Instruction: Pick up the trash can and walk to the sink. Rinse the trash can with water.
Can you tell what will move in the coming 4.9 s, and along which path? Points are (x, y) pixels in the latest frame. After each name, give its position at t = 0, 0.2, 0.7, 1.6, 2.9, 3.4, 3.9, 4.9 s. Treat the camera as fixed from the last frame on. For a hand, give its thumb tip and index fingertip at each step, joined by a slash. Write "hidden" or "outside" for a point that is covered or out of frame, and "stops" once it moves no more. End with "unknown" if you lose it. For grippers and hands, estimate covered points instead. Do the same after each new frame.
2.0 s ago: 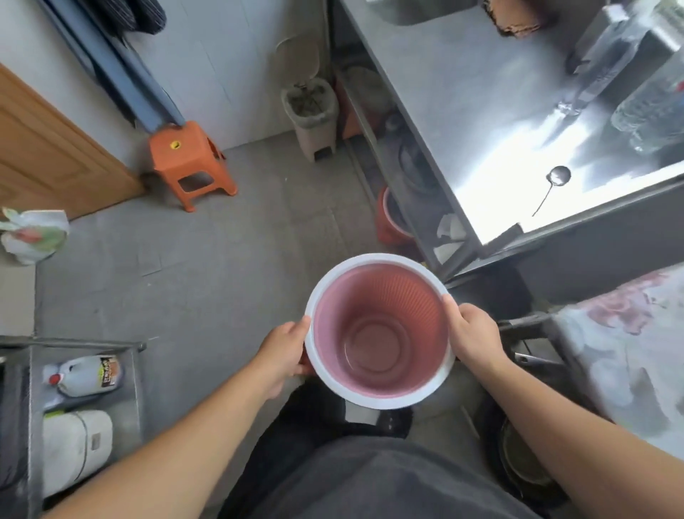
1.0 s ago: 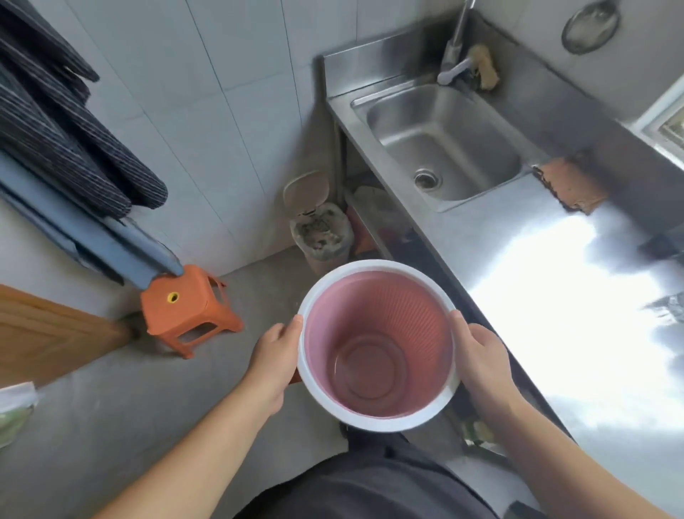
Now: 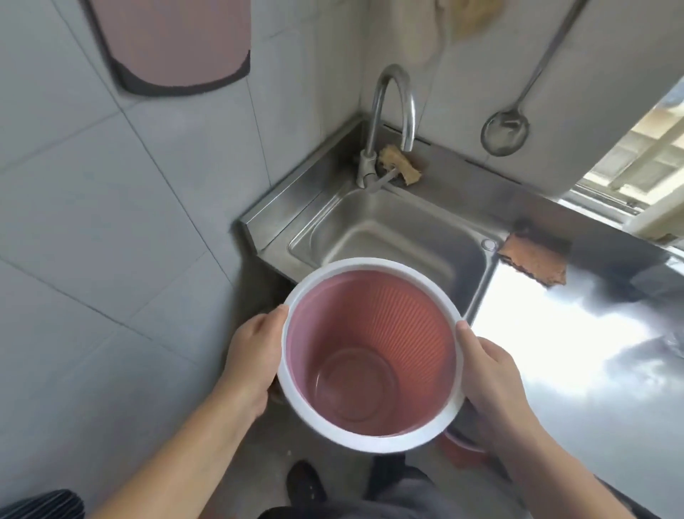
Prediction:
pink trash can with white rim: (371, 355) (390, 313) (433, 219) (391, 230) stops
left hand: (289, 311)/(296, 330) (317, 252)/(328, 265) (371, 168)/(381, 181) (342, 217)/(342, 221) (342, 220)/(345, 224) stops
right hand: (459, 321)/(438, 350) (475, 282)/(451, 304) (506, 196)/(483, 220) (441, 217)/(443, 244) (401, 180)/(400, 176) unknown

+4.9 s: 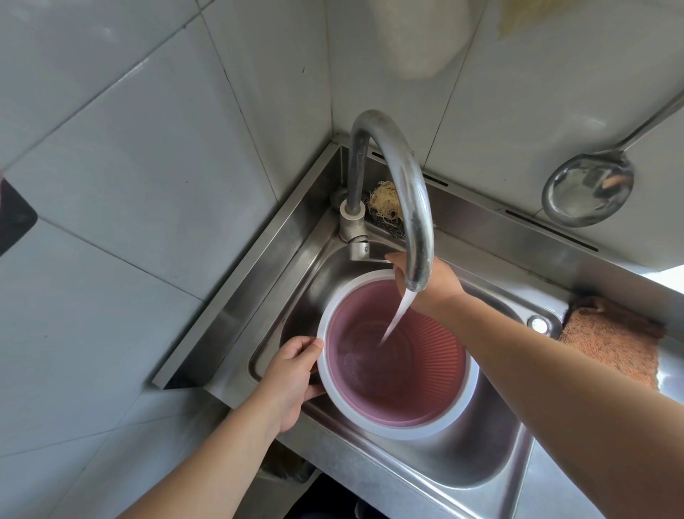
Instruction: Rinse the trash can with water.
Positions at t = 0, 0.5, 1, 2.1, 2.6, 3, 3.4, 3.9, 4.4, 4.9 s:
pink trash can with white rim: (398, 354) (397, 354) (398, 354) (398, 354) (398, 354) (398, 353) (398, 354) (417, 356) (395, 369) (423, 348)
left hand: (319, 343)/(326, 343) (320, 343)/(325, 342) (318, 343)/(325, 342) (319, 343)/(325, 343) (318, 342)/(326, 347) (317, 341)/(327, 350) (319, 331)/(324, 335) (327, 308)/(340, 311) (297, 341)/(309, 360) (342, 291)/(351, 309)

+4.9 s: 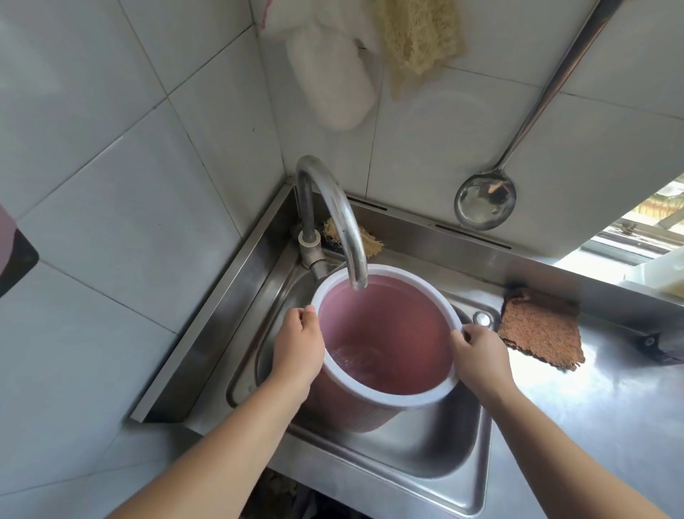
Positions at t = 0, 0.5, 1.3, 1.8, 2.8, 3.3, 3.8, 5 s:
pink trash can with white rim: (381, 346) (409, 365) (384, 340) (401, 358) (396, 361) (388, 343) (416, 367) (452, 396)
left hand: (305, 305)/(315, 321) (318, 346)/(336, 354) (299, 316)/(316, 327) (340, 356)/(341, 369) (316, 368)/(314, 353) (307, 327)/(314, 310) (334, 362)/(344, 355) (365, 425)/(365, 416)
right hand: (460, 335)/(466, 353) (489, 353)/(507, 379) (459, 323)/(467, 342) (471, 346)/(476, 364) (470, 332)/(477, 348) (463, 312)/(450, 296) (474, 293)/(457, 278) (405, 288)/(413, 290)

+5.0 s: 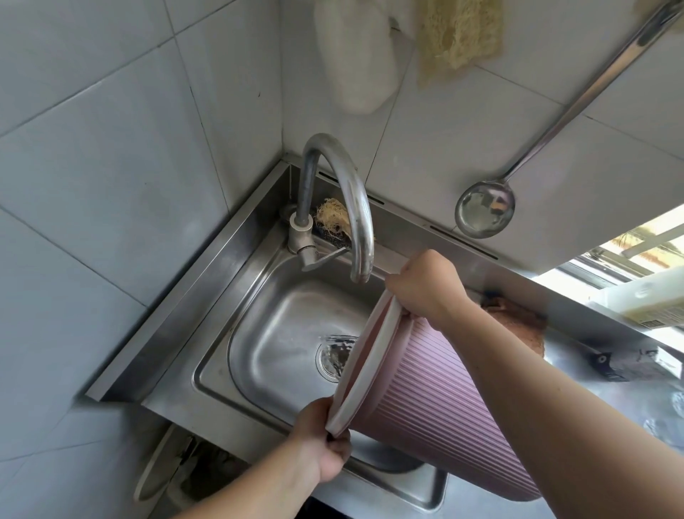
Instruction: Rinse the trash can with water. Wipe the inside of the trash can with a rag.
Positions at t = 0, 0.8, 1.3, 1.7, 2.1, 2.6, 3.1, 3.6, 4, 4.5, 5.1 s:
pink trash can with white rim: (433, 398) (473, 398) (466, 395) (399, 339) (377, 342) (381, 353) (385, 348) (380, 357) (383, 357) (379, 351) (360, 351)
orange-brown rag: (519, 324) (519, 324) (519, 324) (519, 324) (519, 324) (519, 324) (532, 334) (522, 323) (430, 329) (383, 300) (382, 372)
left hand: (340, 418)/(342, 410) (372, 428)/(370, 427) (363, 415)/(360, 410) (308, 337)/(319, 340) (294, 301)/(310, 319) (325, 300)/(330, 326) (340, 302)/(340, 315) (343, 303)/(322, 339) (343, 306)/(327, 343) (334, 308)/(337, 325) (310, 299)/(314, 319)
right hand: (400, 286)/(409, 290) (403, 278)/(403, 287) (412, 271)/(411, 278) (460, 264)/(446, 256) (462, 341)/(446, 332) (457, 347)/(463, 341) (477, 328)/(506, 319) (498, 341)/(484, 334) (395, 324)/(379, 318) (354, 292)/(340, 287) (325, 393)/(334, 411)

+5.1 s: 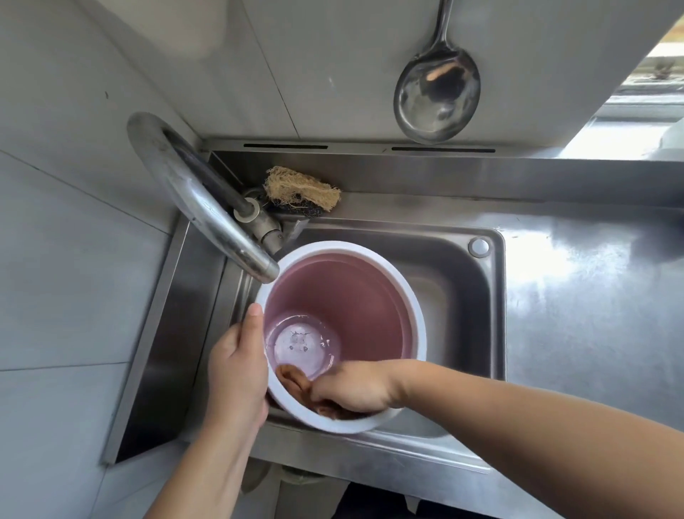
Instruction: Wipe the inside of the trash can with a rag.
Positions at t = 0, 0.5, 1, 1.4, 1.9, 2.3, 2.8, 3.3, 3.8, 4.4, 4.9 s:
pink trash can with white rim: (340, 337) (376, 349) (369, 363) (367, 372) (373, 371) (351, 346) (362, 354) (322, 341) (371, 364) (351, 347) (368, 388)
orange-brown rag: (308, 394) (380, 322) (311, 346) (338, 341) (320, 390) (292, 330) (302, 322) (276, 391) (375, 334) (349, 282) (352, 435)
left hand: (255, 305)/(277, 320) (298, 298)/(296, 333) (290, 311)/(296, 345) (272, 323)/(286, 350) (282, 321)/(293, 352) (265, 314)/(286, 323) (266, 326)/(294, 333) (234, 316)/(256, 325) (286, 308)/(296, 337) (261, 291)/(272, 319) (299, 327)/(283, 374)
right hand: (313, 396)/(325, 414) (374, 368)/(368, 344) (327, 356)/(311, 340) (353, 360)/(348, 346) (327, 397)/(311, 406) (294, 323)/(283, 331) (334, 281)/(298, 284) (267, 373)/(268, 400) (388, 366)/(367, 345) (372, 305)/(348, 287) (362, 439)/(349, 439)

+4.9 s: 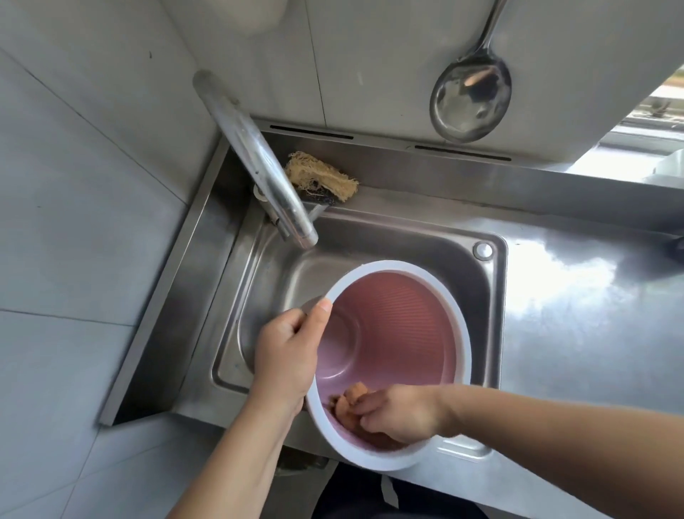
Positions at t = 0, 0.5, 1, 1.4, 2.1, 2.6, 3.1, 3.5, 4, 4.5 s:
pink trash can with white rim: (385, 364) (381, 359) (399, 361) (374, 348) (368, 333) (348, 326) (366, 331) (370, 346) stops
orange-brown rag: (357, 413) (331, 403) (381, 342) (312, 374) (321, 293) (304, 374) (369, 274) (399, 365) (344, 400) (459, 259)
left hand: (323, 300)/(302, 345) (319, 300)/(307, 347) (319, 302)/(314, 340) (285, 306)/(309, 317) (280, 300)/(300, 312) (260, 285)/(280, 302) (288, 275)/(299, 306) (293, 280)/(299, 318) (304, 281)/(312, 309) (303, 283)/(314, 308)
right hand: (367, 418)/(351, 419) (335, 407)/(313, 411) (379, 371)/(377, 352) (298, 355)/(294, 369) (328, 289)/(327, 277) (309, 379)/(327, 398) (378, 295)/(374, 286) (401, 375)/(404, 370) (338, 427)/(356, 419) (464, 279)/(454, 275)

